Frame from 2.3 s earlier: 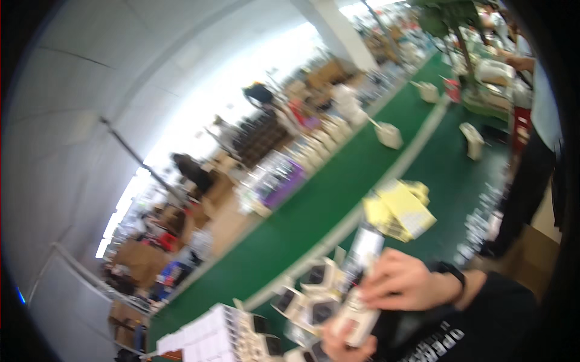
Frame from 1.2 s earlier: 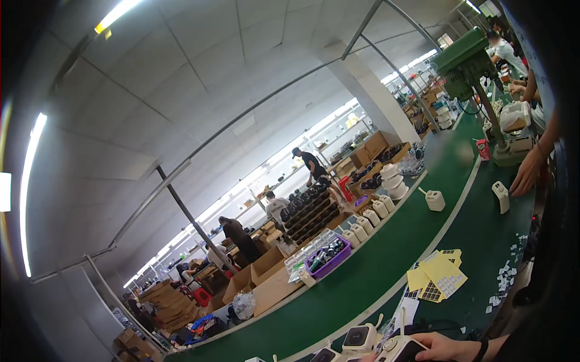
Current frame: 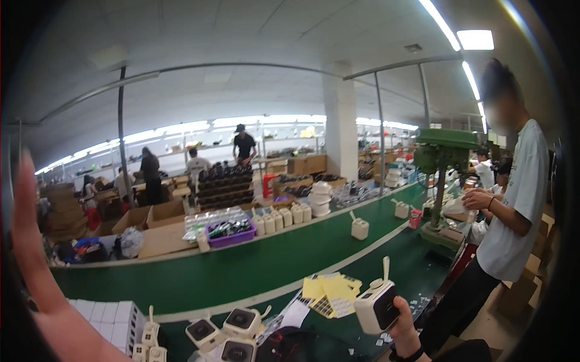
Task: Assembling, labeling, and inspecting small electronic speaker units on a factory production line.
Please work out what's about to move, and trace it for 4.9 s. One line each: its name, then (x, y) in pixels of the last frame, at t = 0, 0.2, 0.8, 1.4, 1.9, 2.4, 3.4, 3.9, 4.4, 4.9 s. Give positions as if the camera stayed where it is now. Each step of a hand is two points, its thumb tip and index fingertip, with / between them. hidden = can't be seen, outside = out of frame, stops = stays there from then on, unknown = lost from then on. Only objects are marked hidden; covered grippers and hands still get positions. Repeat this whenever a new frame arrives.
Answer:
cream speaker with strap: (377, 308) (373, 312) (343, 290) (382, 275) (354, 308) (363, 302) (437, 243) (402, 269) (341, 285) (304, 255)
left hand: outside/(282, 349) outside outside/(189, 308) (280, 337)/(263, 316) unknown
right hand: (395, 297)/(377, 292) (393, 300)/(377, 293) (343, 292)/(321, 296) (310, 326)/(309, 312) outside/(313, 322) outside/(325, 322) (331, 336)/(318, 323) (324, 334)/(309, 321) (296, 293)/(296, 297) (287, 257)/(298, 256)

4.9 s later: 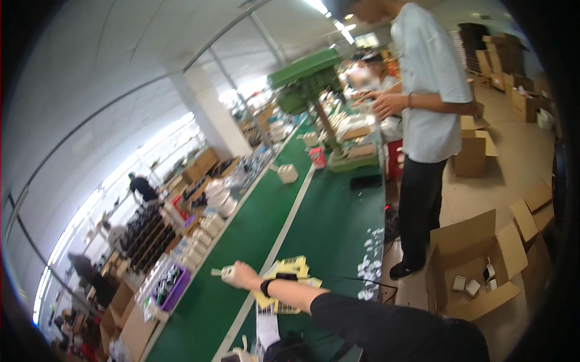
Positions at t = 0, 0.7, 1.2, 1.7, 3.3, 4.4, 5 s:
cream speaker with strap: (231, 275) (214, 301) stops
cream speaker with strap: hidden (240, 359) outside outside (243, 356) outside outside
right hand: (227, 277)/(237, 267) (251, 359)/(234, 346) unknown

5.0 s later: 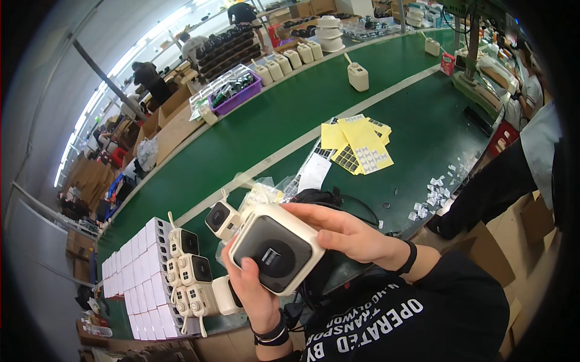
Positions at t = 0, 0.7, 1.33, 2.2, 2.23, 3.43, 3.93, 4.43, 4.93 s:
cream speaker with strap: (275, 251) (290, 232) (290, 257) (383, 114) (398, 115) (450, 122) stops
cream speaker with strap: (253, 238) (253, 238) (253, 238) (253, 238) (253, 238) (248, 243) (250, 287) (273, 271) (254, 244)
left hand: (241, 255)/(240, 234) (242, 260)/(262, 228) (271, 284)/(264, 247) (230, 294)/(232, 271) (229, 296)/(232, 273) (230, 306)/(226, 289) (251, 299)/(219, 274) (287, 296)/(248, 269) (222, 247)/(249, 230)
right hand: (314, 236)/(285, 206) (298, 268)/(311, 186) (318, 244)/(302, 221) (378, 129)/(388, 115) (396, 123)/(407, 114) (258, 259)/(250, 232) (274, 307)/(231, 287) (292, 288)/(276, 229) (309, 236)/(297, 193)

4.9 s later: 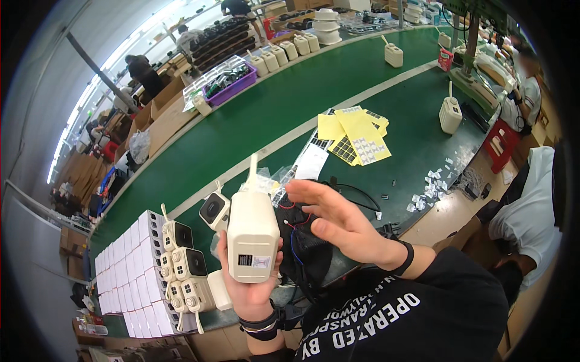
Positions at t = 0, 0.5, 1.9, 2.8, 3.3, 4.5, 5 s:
cream speaker with strap: (252, 235) (265, 243) (286, 248) (286, 251) (296, 253) (276, 242) (287, 228)
left hand: (218, 239)/(246, 221) (217, 257)/(242, 229) (279, 281)/(223, 247) (273, 279)/(225, 244) unknown
right hand: (312, 226)/(297, 181) (305, 257)/(284, 200) (309, 262)/(309, 257) (307, 263)/(301, 254) (301, 261)/(300, 252) (308, 239)/(282, 193) (297, 264)/(312, 179)

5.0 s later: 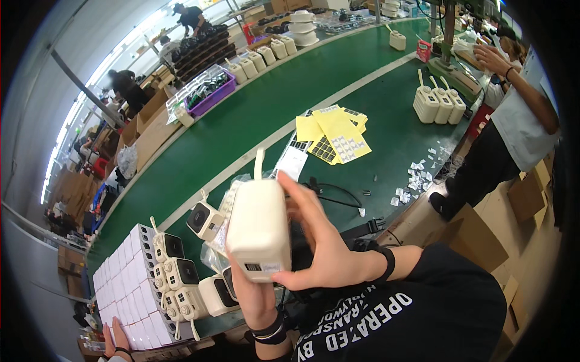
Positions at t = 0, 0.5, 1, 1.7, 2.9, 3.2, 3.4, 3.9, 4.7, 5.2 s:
cream speaker with strap: (259, 231) (273, 245) (271, 237) (277, 243) (260, 248) (197, 185) (231, 138) (277, 97) stops
cream speaker with strap: (204, 220) (204, 220) (204, 220) (204, 220) (204, 220) (204, 220) (204, 220) (200, 220) (205, 307) (219, 285)
left hand: (222, 255)/(233, 225) (256, 276)/(245, 240) (246, 272)/(250, 240) (303, 270)/(241, 263) (301, 269)/(237, 265) (276, 276)/(231, 259) (265, 290)/(230, 274) (238, 305)/(217, 295) (246, 325)/(194, 304) (194, 292)/(205, 265)
right hand: (276, 265)/(282, 181) (291, 255)/(276, 208) (308, 225)/(277, 195) (312, 196)/(272, 194) (287, 225)/(265, 207) (258, 173)/(260, 144) (252, 132)/(262, 109) (223, 220)/(200, 196) (247, 287)/(209, 289) (261, 306)/(217, 241)

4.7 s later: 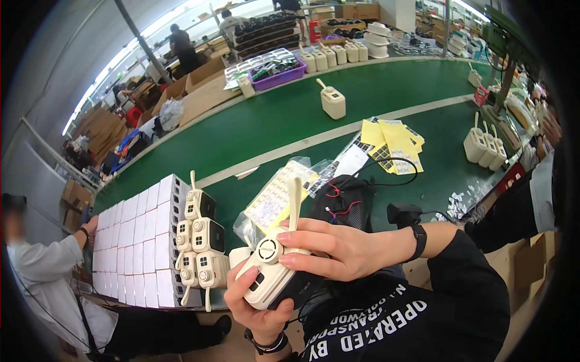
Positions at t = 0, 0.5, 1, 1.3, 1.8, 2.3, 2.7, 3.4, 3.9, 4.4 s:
cream speaker with strap: (277, 274) (302, 251) (294, 238) (306, 232) (319, 247) (313, 247) (314, 237) (311, 219) (314, 205) (335, 109)
left hand: (300, 303)/(242, 271) (243, 257)/(258, 232) (242, 250)/(277, 227) (250, 256)/(270, 227) (276, 284)/(265, 244) (258, 264)/(283, 238) (273, 253)/(304, 232) (264, 248)/(290, 225) (308, 262)/(260, 236) (264, 281)/(224, 276)
right hand: (309, 263)/(284, 254) (320, 285)/(309, 205) (313, 282)/(301, 201) (311, 280)/(309, 201) (322, 275)/(308, 211) (329, 221)/(304, 209) (331, 230)/(309, 203) (313, 237)/(313, 189) (321, 206)/(316, 183) (330, 114)/(348, 104)

